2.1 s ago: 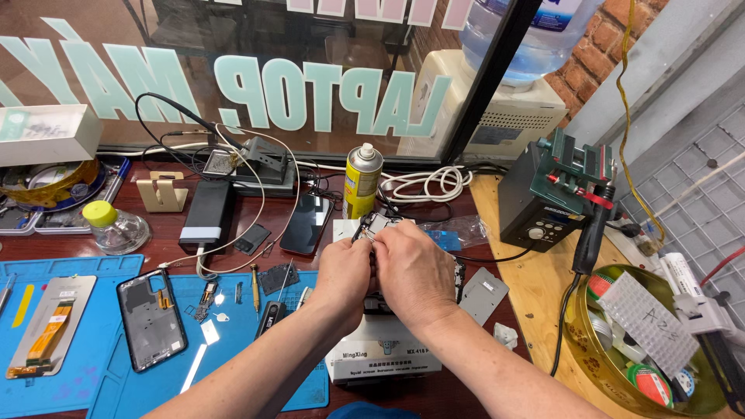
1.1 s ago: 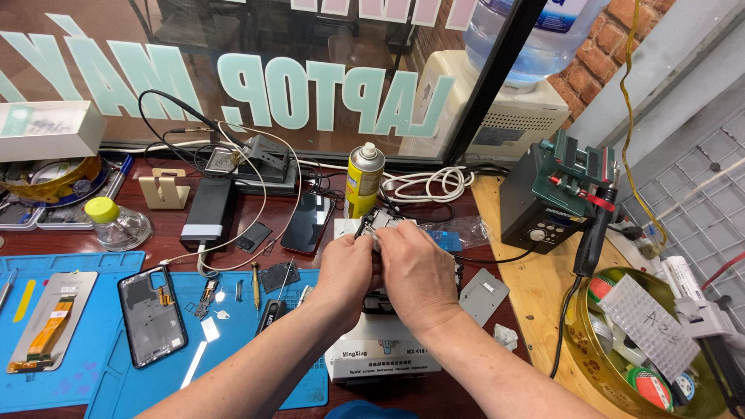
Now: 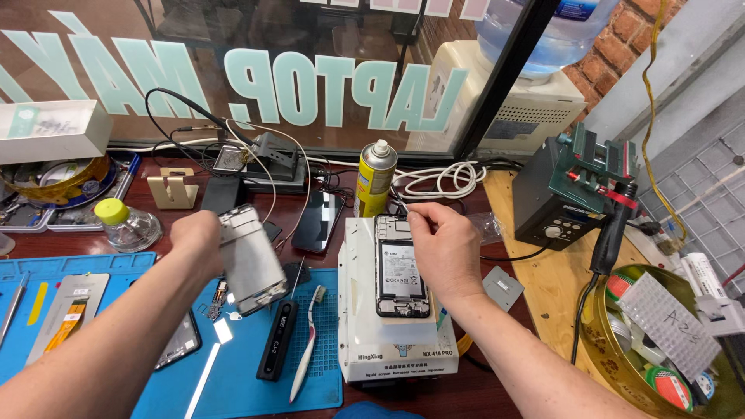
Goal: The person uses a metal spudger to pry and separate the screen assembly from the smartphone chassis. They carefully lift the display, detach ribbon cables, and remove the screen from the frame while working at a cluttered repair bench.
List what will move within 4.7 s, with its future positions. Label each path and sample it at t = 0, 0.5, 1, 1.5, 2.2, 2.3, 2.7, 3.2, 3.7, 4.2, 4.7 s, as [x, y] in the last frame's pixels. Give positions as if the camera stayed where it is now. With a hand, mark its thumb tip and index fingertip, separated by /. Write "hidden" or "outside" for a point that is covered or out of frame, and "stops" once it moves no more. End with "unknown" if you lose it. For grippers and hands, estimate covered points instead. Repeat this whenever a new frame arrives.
bare silver phone midframe: [248, 258] [218, 230] [228, 230] [215, 230] stops
black phone chassis with battery: [399, 267] [399, 267] [399, 267] [399, 267] [410, 268] [412, 263] [408, 256] [392, 237] [402, 244] [397, 248] [405, 261]
thin metal tweezers: [403, 205] [402, 200] [407, 206] [427, 219] [437, 224] [438, 225] [449, 220] [446, 199] [432, 184] [436, 184] [428, 192]
left hand: [217, 220]/[221, 216] [205, 198]/[199, 188] [234, 187]/[228, 181] [389, 245]/[373, 234] [427, 265]/[378, 232] [436, 270]/[385, 232] [424, 264]/[380, 226] [369, 213]/[406, 227] [368, 221]/[422, 222] [382, 216]/[410, 232] [413, 251]/[409, 233]
right hand: [412, 214]/[411, 209] [410, 208]/[411, 202] [416, 218]/[418, 213] [434, 227]/[433, 221] [445, 232]/[440, 228] [446, 232]/[442, 228] [457, 227]/[454, 222] [457, 209]/[455, 203] [441, 196]/[439, 190] [443, 196]/[435, 190] [433, 202]/[426, 196]

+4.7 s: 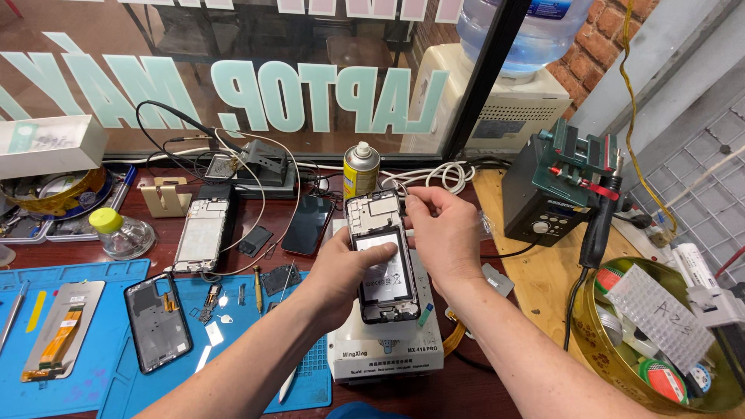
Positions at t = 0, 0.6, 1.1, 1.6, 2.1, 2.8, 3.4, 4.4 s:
black phone chassis with battery: [382, 257] [385, 262] [386, 260] [387, 260] [388, 260] [389, 259] [385, 265] [388, 274]
thin metal tweezers: [404, 190] [387, 201] [389, 205] [392, 204] [391, 204] [391, 206] [385, 211] [429, 203]
left hand: [391, 247]/[388, 230] [382, 253]/[389, 230] [386, 253]/[393, 228] [387, 251]/[396, 226] [388, 253]/[396, 227] [393, 246]/[399, 228] [381, 213]/[390, 222] [385, 212]/[387, 233]
right hand: [408, 199]/[403, 193] [398, 211]/[396, 206] [399, 215]/[397, 211] [401, 213]/[399, 209] [403, 213]/[400, 210] [400, 214]/[399, 210] [393, 221]/[392, 215] [399, 213]/[412, 193]

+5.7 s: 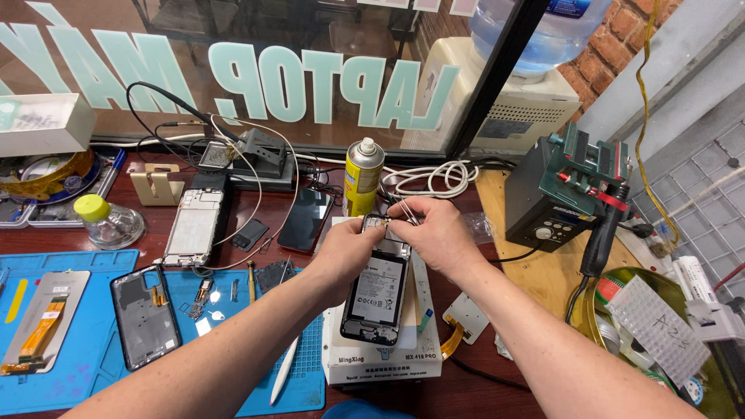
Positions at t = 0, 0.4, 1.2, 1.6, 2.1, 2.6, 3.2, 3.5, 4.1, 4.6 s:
left hand: [384, 228]/[391, 235] [384, 226]/[390, 237] [384, 222]/[386, 237] [378, 224]/[384, 234] [369, 215]/[380, 225] [377, 215]/[384, 225] [378, 215]/[387, 230] stops
right hand: [392, 226]/[392, 214] [392, 223]/[394, 215] [390, 222]/[393, 223] [393, 217]/[390, 215] [391, 215]/[390, 213] [391, 213]/[392, 219] [394, 215]/[393, 221] [397, 219]/[395, 225] stops

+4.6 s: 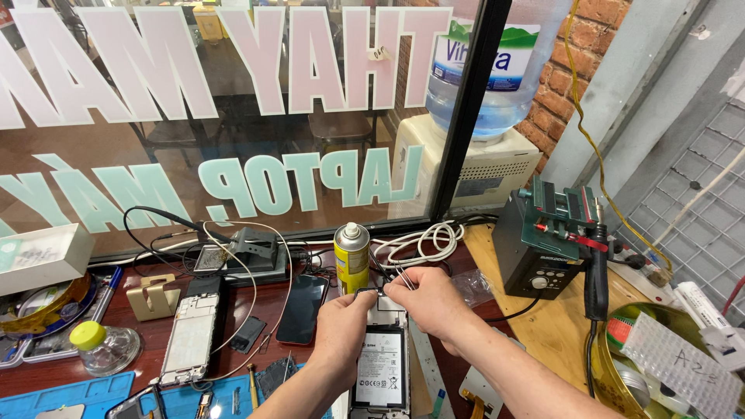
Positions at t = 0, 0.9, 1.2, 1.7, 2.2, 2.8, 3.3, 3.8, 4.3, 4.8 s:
black phone chassis with battery: [380, 361] [390, 315] [389, 316] [361, 324] [364, 328] [367, 330] [362, 338] stops
thin metal tweezers: [406, 279] [424, 259] [423, 261] [424, 256] [422, 256] [422, 254] [415, 256] stops
left hand: [371, 294]/[383, 305] [422, 333]/[377, 266] [409, 325]/[389, 273] [352, 280]/[402, 291] [355, 287]/[403, 287] [358, 288]/[406, 291] [350, 295]/[400, 293] stops
right hand: [386, 288]/[390, 298] [410, 264]/[410, 275] [405, 264]/[406, 277] [407, 266]/[403, 267] [397, 261]/[405, 266] [395, 264]/[404, 268] [392, 273]/[401, 274] stops

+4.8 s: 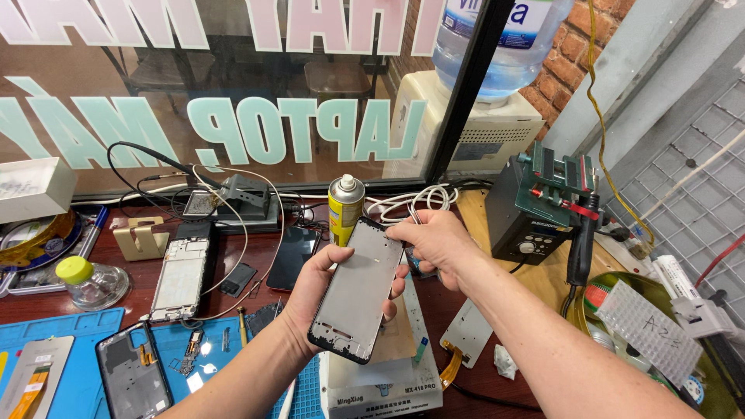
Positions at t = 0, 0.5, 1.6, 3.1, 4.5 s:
black phone chassis with battery: [357, 291] [358, 291] [369, 304] [378, 313] [380, 322]
thin metal tweezers: [414, 216] [417, 217] [408, 224] [403, 225] [403, 234]
left hand: [349, 246]/[398, 248] [352, 247]/[399, 251] [370, 240]/[382, 248] [373, 245]/[377, 249] [375, 257]/[379, 258]
right hand: [391, 231]/[397, 234] [391, 230]/[396, 235] [381, 236]/[388, 239] [381, 243]/[385, 241] [383, 254]/[386, 251]

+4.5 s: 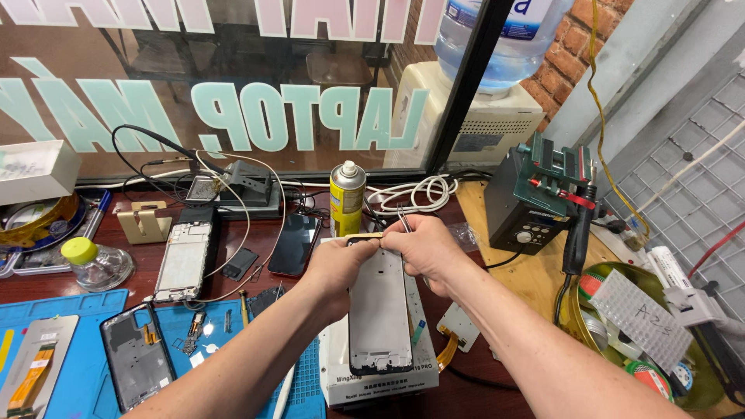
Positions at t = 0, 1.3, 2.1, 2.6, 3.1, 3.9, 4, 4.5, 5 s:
black phone chassis with battery: [380, 307] [387, 310] [375, 284] [373, 285] [379, 286] [379, 284] [379, 284] [372, 267] [361, 262]
thin metal tweezers: [404, 222] [411, 225] [407, 235] [404, 239] [412, 249] [411, 247] [412, 246] [414, 231] [405, 216]
left hand: [376, 244]/[380, 245] [382, 251]/[387, 249] [357, 227]/[366, 229] [364, 223]/[366, 229] [346, 253]/[345, 254] [352, 272]/[347, 257] [353, 270]/[350, 256] [358, 236]/[349, 232] [358, 233]/[381, 245]
right hand: [384, 241]/[387, 238] [390, 243]/[394, 243] [388, 248]/[390, 255] [386, 251]/[387, 258] [393, 256]/[394, 263] [393, 258]/[400, 263] [393, 259]/[401, 265] [392, 235]/[396, 245] [386, 217]/[387, 221]

